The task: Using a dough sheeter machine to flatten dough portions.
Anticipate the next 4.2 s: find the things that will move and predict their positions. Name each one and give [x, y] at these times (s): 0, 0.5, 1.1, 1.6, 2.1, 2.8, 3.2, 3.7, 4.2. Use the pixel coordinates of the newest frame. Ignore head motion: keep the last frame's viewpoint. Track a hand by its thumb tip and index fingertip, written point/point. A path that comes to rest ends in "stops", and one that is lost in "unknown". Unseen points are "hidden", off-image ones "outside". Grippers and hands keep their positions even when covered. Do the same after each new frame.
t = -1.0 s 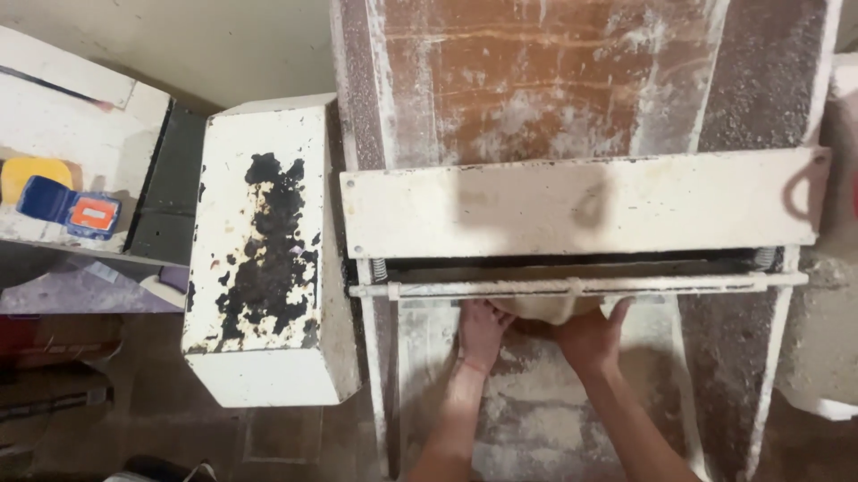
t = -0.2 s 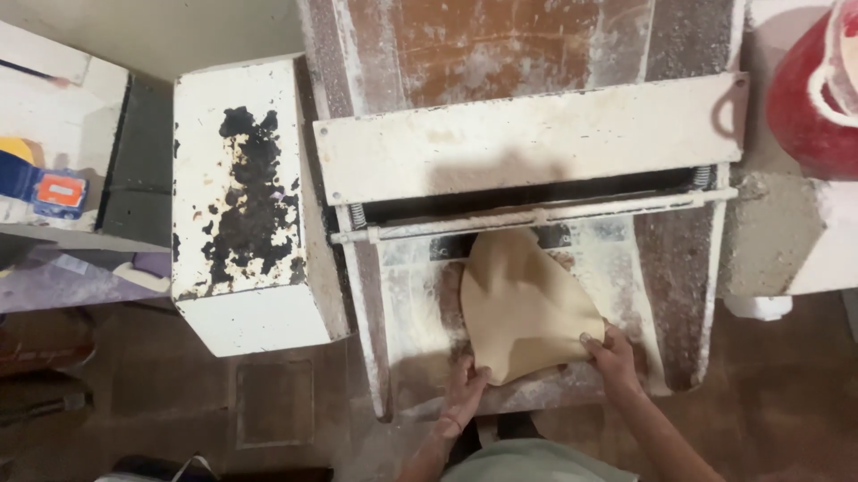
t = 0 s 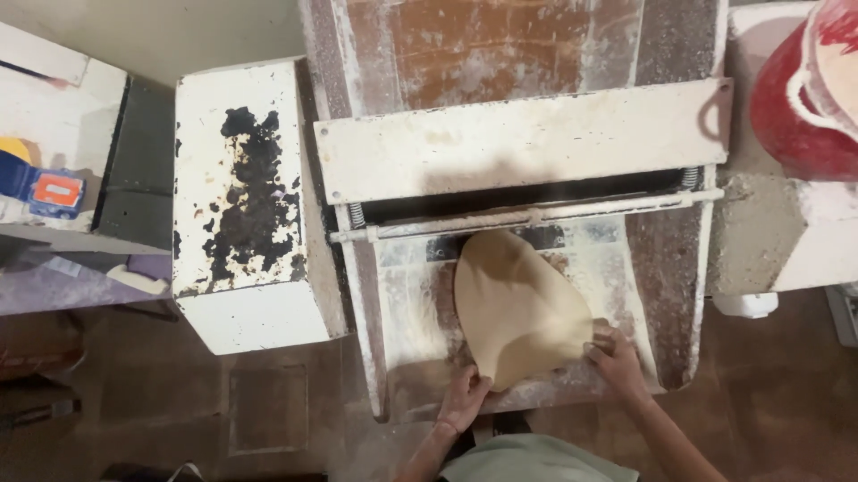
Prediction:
pale flattened dough sheet: [517, 308] [502, 308] [502, 308] [502, 308] [502, 308] [521, 306] [519, 312] outside outside
left hand: [486, 375]/[482, 373] [463, 291]/[438, 276] [438, 318]/[421, 303] [431, 317]/[425, 308] [434, 324]/[429, 314] [499, 256]/[488, 225] [495, 270]/[497, 260] outside outside

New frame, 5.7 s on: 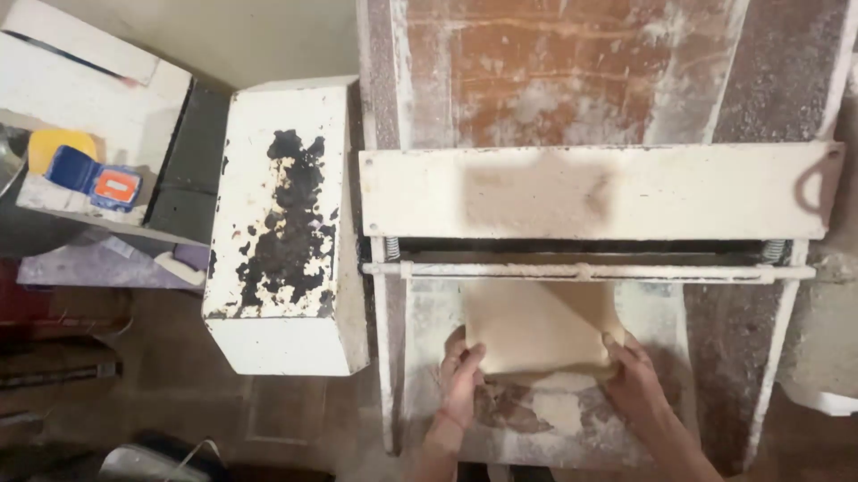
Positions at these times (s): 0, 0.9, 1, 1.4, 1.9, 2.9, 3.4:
pale flattened dough sheet: [540, 325] [540, 348] [543, 353] [546, 361] [645, 249] [536, 3] [518, 45]
left hand: [482, 348]/[479, 340] [485, 327]/[473, 319] [485, 333]/[480, 324] [488, 349]/[483, 316] [520, 238]/[539, 234] outside [505, 108]/[522, 106]
right hand: [610, 338]/[602, 328] [557, 298]/[550, 272] [556, 296]/[548, 275] [562, 300]/[550, 281] [770, 169]/[760, 152] outside [597, 97]/[570, 96]

